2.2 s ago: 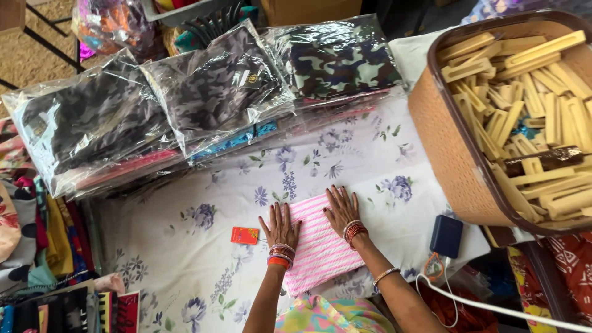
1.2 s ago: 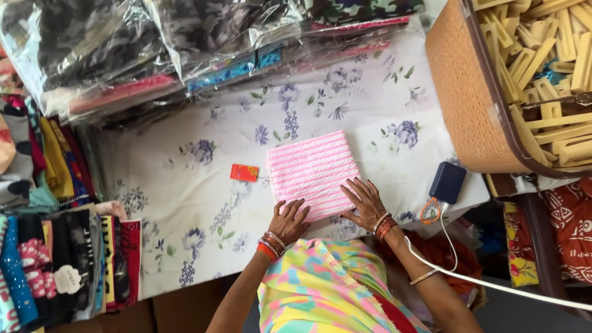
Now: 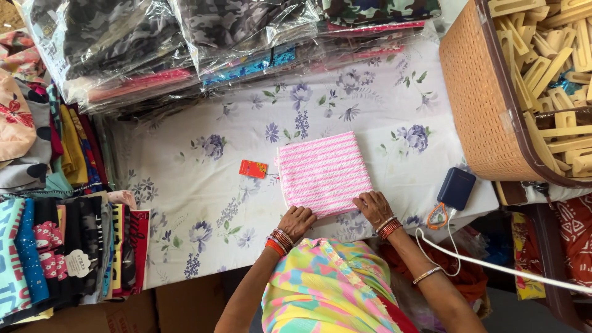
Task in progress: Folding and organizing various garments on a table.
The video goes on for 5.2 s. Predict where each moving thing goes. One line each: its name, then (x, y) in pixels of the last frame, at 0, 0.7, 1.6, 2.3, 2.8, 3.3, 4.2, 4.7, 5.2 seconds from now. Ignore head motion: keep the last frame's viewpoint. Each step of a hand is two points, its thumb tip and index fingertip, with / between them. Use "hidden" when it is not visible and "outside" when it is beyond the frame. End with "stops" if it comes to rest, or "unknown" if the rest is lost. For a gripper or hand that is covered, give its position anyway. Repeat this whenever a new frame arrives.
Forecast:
pink and white striped top: (324, 175) (326, 178) (329, 186) (297, 182) (280, 189) (275, 204) (284, 197) (286, 194) (303, 184)
left hand: (309, 223)/(313, 218) (332, 201)/(323, 177) (319, 176)/(302, 158) (303, 175)/(297, 158) (260, 190)/(261, 170) (253, 190)/(257, 178) (201, 209)/(210, 191) (244, 185)/(252, 168) (256, 198)/(272, 186)
right hand: (361, 202)/(354, 197) (354, 199)/(352, 184) (356, 182)/(371, 166) (289, 182)/(289, 152) (250, 193)/(256, 162) (291, 181)/(298, 160) (321, 169)/(313, 173) (315, 180)/(318, 178) (331, 169)/(333, 164)

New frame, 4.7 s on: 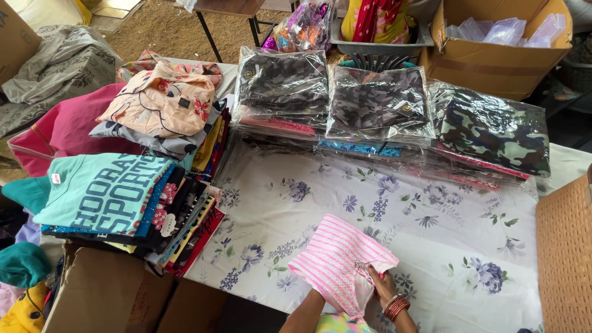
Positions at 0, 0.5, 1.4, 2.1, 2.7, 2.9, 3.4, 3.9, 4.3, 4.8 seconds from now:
pink and white striped top: (340, 262) (358, 262) (375, 266) stops
left hand: (316, 233)/(327, 223) (313, 250)/(329, 248) (343, 293)/(342, 257) (369, 259)/(370, 234) (362, 255)/(358, 231) (363, 254)/(358, 230) (362, 254)/(358, 231) (361, 254)/(358, 231) (361, 255)/(357, 231) (365, 260)/(367, 240)
right hand: (369, 265)/(370, 265) (388, 264)/(390, 260) (395, 293)/(418, 262) (392, 258)/(405, 241) (393, 264)/(394, 250) (391, 268)/(391, 257) (395, 263)/(396, 258) (378, 263)/(375, 258) (395, 266)/(390, 259) (394, 271)/(392, 265)

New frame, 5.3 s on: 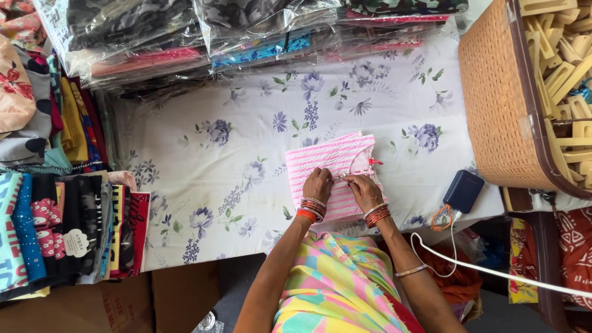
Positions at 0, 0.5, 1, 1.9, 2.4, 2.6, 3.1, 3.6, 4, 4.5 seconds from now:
left hand: (331, 181)/(329, 176) (323, 189)/(330, 182) (319, 194)/(326, 185) (328, 179)/(329, 177) (306, 180)/(304, 171) (298, 183)/(285, 169) (301, 186)/(290, 170) (306, 188)/(298, 171) (318, 194)/(303, 168) (322, 201)/(301, 167)
right hand: (350, 183)/(347, 178) (349, 185)/(346, 181) (349, 185)/(346, 181) (353, 184)/(349, 179) (361, 180)/(358, 171) (370, 179)/(378, 164) (370, 176)/(387, 163) (364, 174)/(378, 166) (361, 176)/(376, 164) (365, 179)/(367, 167)

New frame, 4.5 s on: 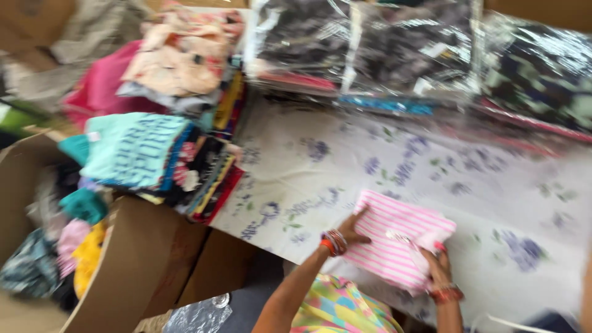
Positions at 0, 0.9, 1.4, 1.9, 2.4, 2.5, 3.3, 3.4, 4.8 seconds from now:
pink and white striped top: (398, 240) (261, 176) (143, 109) (139, 122) (127, 122) stops
black T-shirt: hidden (118, 207) (118, 207) (118, 207) (118, 207) (118, 207) (118, 207) (118, 207) (259, 193)
left hand: (372, 243)/(368, 203) (241, 191)/(233, 148) (120, 123)/(115, 84) (110, 141)/(98, 127) (116, 236)/(110, 227) (118, 246)/(109, 239) (140, 219)/(122, 202) (146, 218)/(128, 206) (184, 181)/(202, 176)
right hand: (422, 249)/(429, 241) (303, 174)/(306, 161) (194, 108)/(198, 102) (177, 131)/(187, 110) (175, 129)/(175, 110) (193, 129)/(194, 113) (331, 193)/(336, 184) (331, 192)/(336, 183) (290, 189)/(289, 176)

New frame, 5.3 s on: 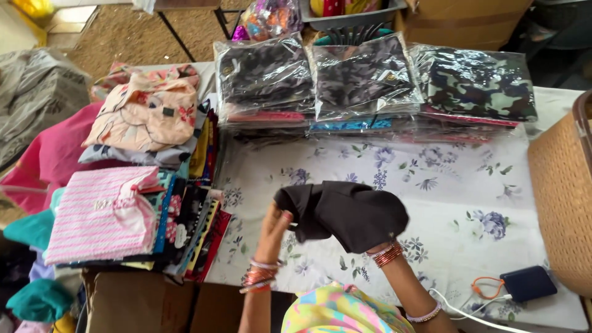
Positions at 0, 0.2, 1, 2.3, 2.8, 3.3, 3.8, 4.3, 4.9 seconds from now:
black T-shirt: (344, 213) (350, 213) (382, 213) outside (427, 191) (327, 217) outside outside outside
white charging cable: (472, 316) (472, 316) (472, 316) (472, 316) (472, 316) (472, 316) outside outside outside
left hand: (290, 214)/(285, 194) (325, 229)/(298, 204) (336, 199)/(338, 195) (569, 173)/outside (404, 186)/(418, 172) (428, 317)/(475, 300) (563, 280)/(572, 280) (579, 316)/outside (587, 326)/outside
right hand: (356, 215)/(346, 206) (366, 206)/(353, 198) (413, 214)/(398, 205) (570, 194)/(589, 163) (358, 214)/(405, 204) (337, 256)/(354, 241) outside unknown

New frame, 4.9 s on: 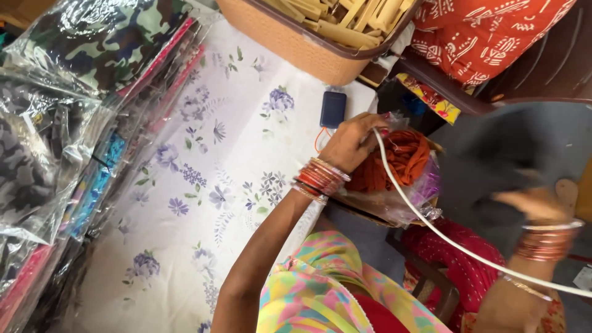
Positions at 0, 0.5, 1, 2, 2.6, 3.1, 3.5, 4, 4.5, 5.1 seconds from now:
black T-shirt: (513, 162) (203, 251) (198, 225) (185, 226) (188, 249) (204, 212) (205, 120) (224, 192) (206, 200) (202, 227)
white charging cable: (444, 237) (426, 211) (361, 205) stops
left hand: (377, 137)/(387, 126) (310, 170)/(331, 150) (202, 280)/(195, 277) (180, 287)/(176, 286) (117, 310)/(113, 293) (103, 198)/(98, 201) (84, 141)/(77, 139) (147, 287)/(128, 288) (245, 277)/(233, 291) (212, 326)/(194, 331)
right hand: (443, 197)/(446, 182) (280, 244)/(270, 237) (242, 208)/(230, 214) (235, 189)/(214, 188) (235, 212)/(226, 214) (231, 133)/(221, 139) (258, 107)/(248, 81) (282, 300)/(249, 294) (286, 134)/(287, 113) (292, 150)/(295, 140)

